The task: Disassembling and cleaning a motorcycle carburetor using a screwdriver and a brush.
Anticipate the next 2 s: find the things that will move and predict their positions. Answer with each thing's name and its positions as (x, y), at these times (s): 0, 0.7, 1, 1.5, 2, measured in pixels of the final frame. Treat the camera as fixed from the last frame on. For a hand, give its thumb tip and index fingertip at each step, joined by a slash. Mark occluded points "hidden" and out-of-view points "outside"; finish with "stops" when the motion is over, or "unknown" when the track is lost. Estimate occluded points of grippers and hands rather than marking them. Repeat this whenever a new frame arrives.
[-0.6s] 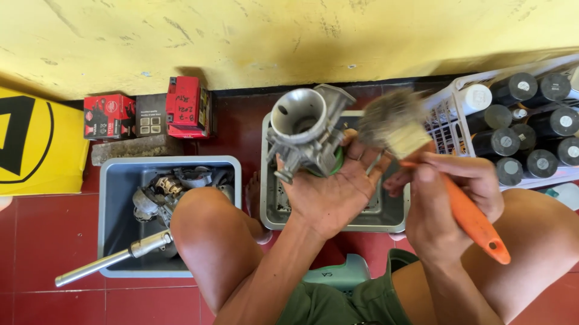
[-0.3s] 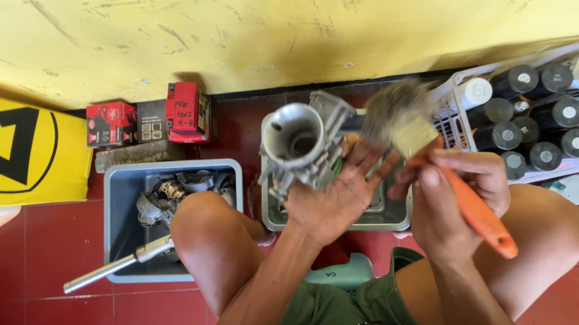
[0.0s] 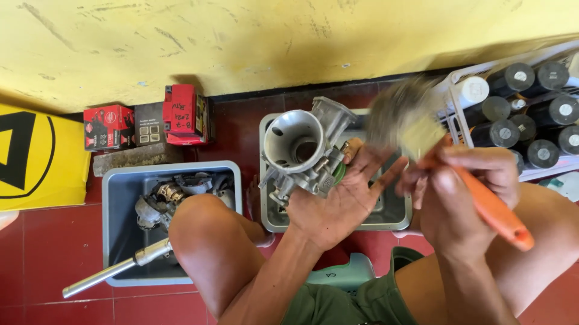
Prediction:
silver metal carburetor body: (305, 149) (302, 135) (309, 132) (309, 133) (341, 135)
paintbrush with orange handle: (445, 162) (412, 182) (404, 188) (422, 192) (443, 184)
left hand: (309, 154)/(346, 156) (306, 137)/(367, 115) (285, 147)/(351, 126) (280, 144)/(305, 134) (298, 137)/(317, 144)
right hand: (431, 176)/(440, 165) (398, 178)/(410, 174) (386, 174)/(397, 175) (397, 169)/(401, 173) (426, 150)/(433, 166)

